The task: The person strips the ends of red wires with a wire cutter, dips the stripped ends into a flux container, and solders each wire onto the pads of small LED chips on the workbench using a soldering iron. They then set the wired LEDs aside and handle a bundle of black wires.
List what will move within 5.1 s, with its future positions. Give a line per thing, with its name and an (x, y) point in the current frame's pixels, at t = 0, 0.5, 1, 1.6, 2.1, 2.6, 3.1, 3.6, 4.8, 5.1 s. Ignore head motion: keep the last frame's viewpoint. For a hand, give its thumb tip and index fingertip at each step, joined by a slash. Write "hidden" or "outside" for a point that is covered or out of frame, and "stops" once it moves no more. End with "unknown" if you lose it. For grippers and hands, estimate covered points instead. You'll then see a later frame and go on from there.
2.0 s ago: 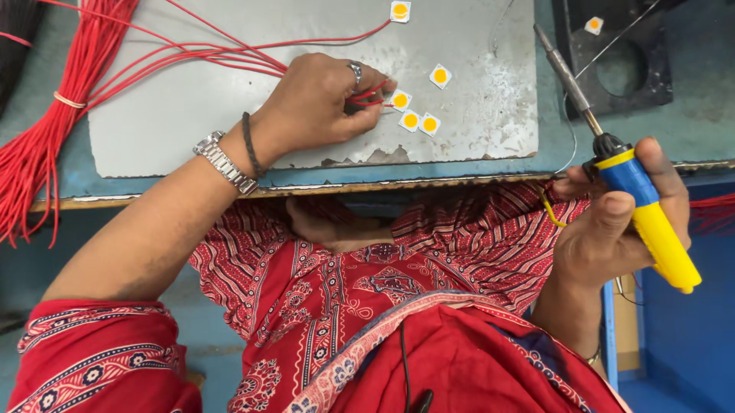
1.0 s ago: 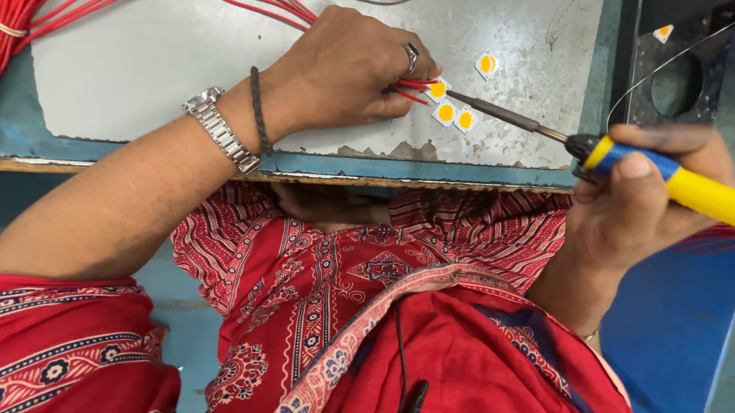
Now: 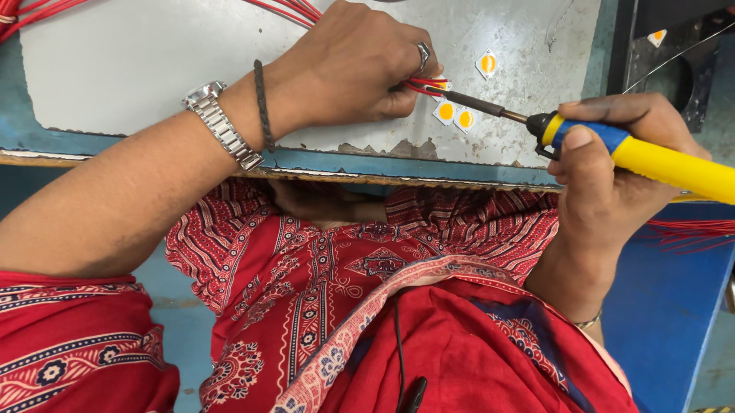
yellow and blue soldering iron: (583, 137) (592, 132) (599, 134) (640, 152) (640, 210) (644, 215) (643, 175) (531, 76) (540, 79) (541, 74)
bunch of loose red wires: (287, 10) (292, 10) (295, 11) (304, 20) (287, 8) outside outside (298, 6) outside outside
white and yellow LED chip: (438, 85) (440, 84) (441, 83) (435, 84) (444, 56) (453, 26) outside stops
white and yellow LED chip: (487, 64) (487, 64) (487, 64) (487, 64) (487, 64) (487, 64) (487, 64) (479, 74) (480, 93) (480, 93)
right hand: (581, 121)/(579, 123) (594, 117)/(593, 119) (602, 118)/(599, 120) (653, 149)/(649, 142) (652, 228)/(660, 192) (645, 247)/(669, 192) (625, 193)/(659, 153) (488, 78)/(519, 41) (482, 98)/(532, 65) (484, 103)/(527, 69)

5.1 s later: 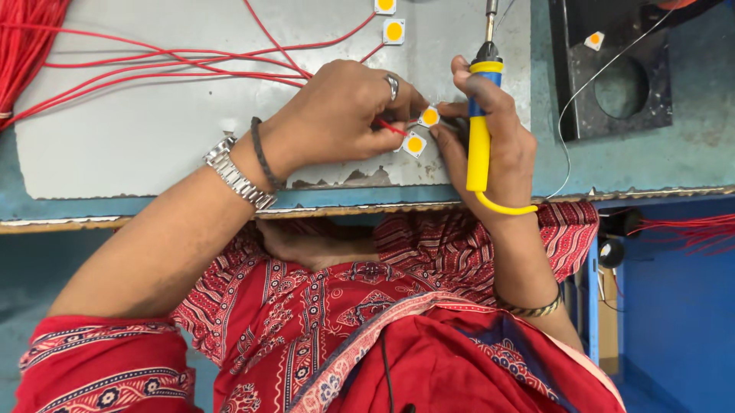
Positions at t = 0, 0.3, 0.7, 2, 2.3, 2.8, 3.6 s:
yellow and blue soldering iron: (483, 89) (482, 96) (568, 137) (584, 160) (625, 144) (601, 139) (651, 128)
right hand: (438, 124)/(466, 87) (438, 126)/(464, 88) (540, 148)/(577, 111) (568, 147)/(576, 141) (600, 136)/(604, 129) (596, 131)/(604, 126) (660, 122)/(652, 118)

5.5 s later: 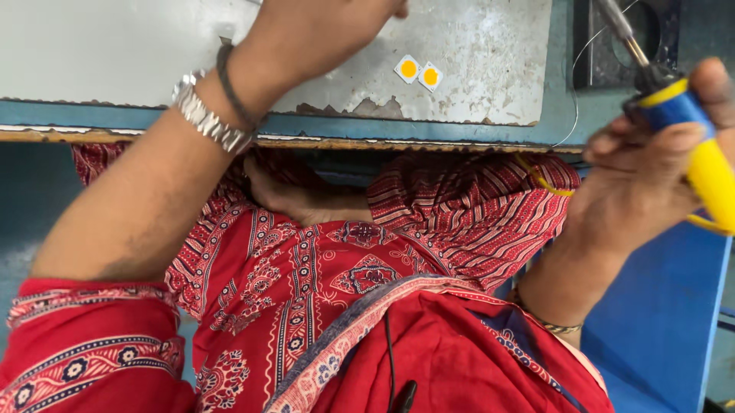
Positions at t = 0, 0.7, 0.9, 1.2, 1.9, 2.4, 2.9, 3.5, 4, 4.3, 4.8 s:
yellow and blue soldering iron: (678, 115) (463, 25) (455, 17) (457, 29) (514, 55) (462, 48) (465, 58) (512, 102) (472, 61) (495, 72) (618, 125)
bunch of loose red wires: hidden outside outside outside outside (252, 10) (262, 30) (260, 25) (264, 37) (265, 36) (258, 3)
white and yellow LED chip: (408, 69) (408, 69) (409, 66) (405, 72) (401, 78) (403, 84) (403, 93) stops
right hand: (681, 141)/(692, 96) (428, 80)/(443, 36) (407, 80)/(430, 24) (419, 79)/(438, 36) (444, 82)/(490, 49) (416, 90)/(440, 51) (422, 99)/(447, 63) (463, 121)/(503, 99) (421, 98)/(453, 64) (453, 96)/(484, 68) (623, 151)/(644, 107)

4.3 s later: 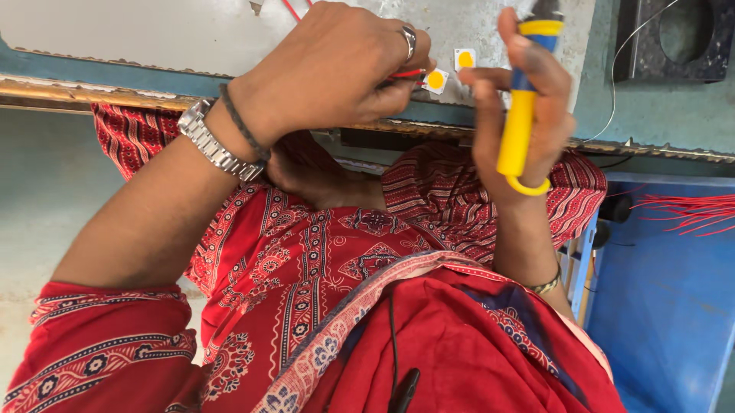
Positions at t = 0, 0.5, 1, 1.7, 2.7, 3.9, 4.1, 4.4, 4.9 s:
yellow and blue soldering iron: (532, 60) (659, 124) (649, 140) (600, 121) (597, 117) (597, 53) (541, 30) (527, 28) (534, 40)
bunch of loose red wires: (296, 8) outside outside outside outside outside outside outside outside
white and yellow LED chip: (435, 80) (434, 78) (435, 78) (438, 77) (441, 78) outside outside (462, 21) (461, 53)
left hand: (400, 88)/(409, 64) (407, 89)/(407, 74) (409, 113)/(412, 78) (414, 118)/(403, 84) (412, 114)/(392, 94) (401, 12)/outside (404, 17)/outside (409, 63)/(393, 41) (406, 67)/(412, 51)
right hand: (484, 83)/(522, 55) (663, 150)/(689, 106) (692, 135)/(667, 138) (619, 102)/(608, 104) (614, 94)/(609, 101) (574, 72)/(596, 46) (471, 69)/(518, 31) (455, 68)/(510, 30) (465, 77)/(517, 44)

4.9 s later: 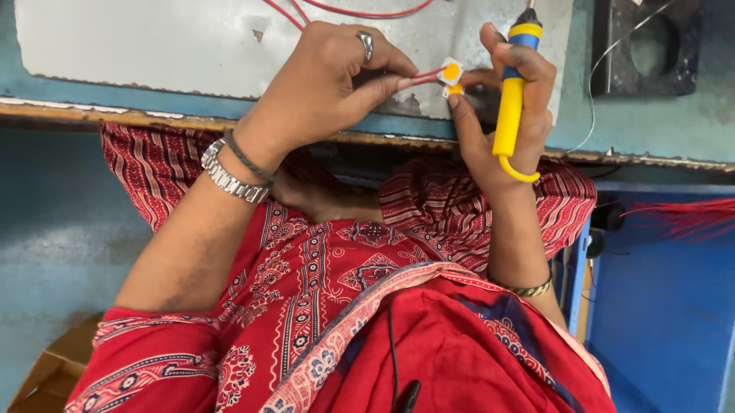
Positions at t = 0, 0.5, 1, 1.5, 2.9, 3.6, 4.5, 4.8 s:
yellow and blue soldering iron: (518, 60) (508, 67) (506, 73) (500, 79) (595, 158) (623, 143) stops
bunch of loose red wires: (296, 11) (300, 31) (310, 20) outside outside outside outside outside
white and yellow LED chip: (450, 72) (444, 74) (447, 34) outside stops
white and yellow LED chip: (455, 89) (444, 97) (442, 96) (439, 98) (445, 91) (445, 91) stops
left hand: (399, 87)/(405, 72) (413, 114)/(408, 104) (410, 108)/(407, 97) (419, 113)/(415, 102) (422, 109)/(418, 99) (426, 112)/(410, 107) stops
right hand: (456, 94)/(502, 63) (456, 97)/(494, 70) (450, 102)/(493, 73) (442, 108)/(488, 74) (611, 148)/(611, 147) (624, 131)/(625, 134) (630, 120)/(623, 124) (647, 125)/(638, 129)

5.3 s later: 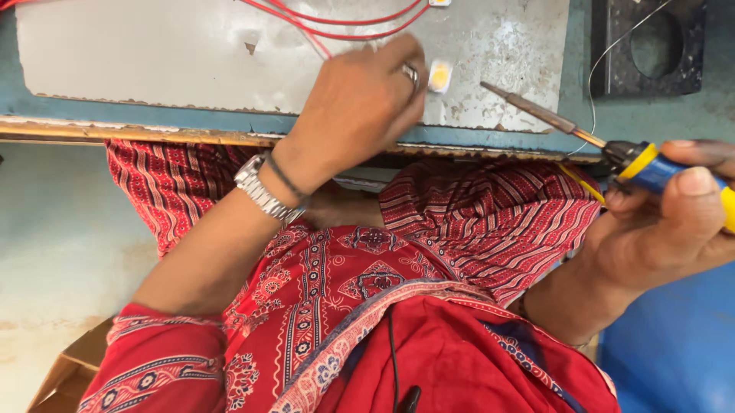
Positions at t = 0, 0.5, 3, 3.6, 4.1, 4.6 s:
yellow and blue soldering iron: (664, 174) (674, 188) (712, 107) hidden hidden hidden
bunch of loose red wires: (293, 17) outside outside hidden hidden hidden
white and yellow LED chip: (440, 77) outside hidden hidden hidden hidden
left hand: (419, 94)/(404, 90) (389, 39)/outside outside unknown
right hand: (705, 177)/(674, 171) (711, 201)/(692, 186) (722, 212)/(684, 201) outside/(727, 108) (725, 66)/(730, 34) (505, 88)/(520, 94)

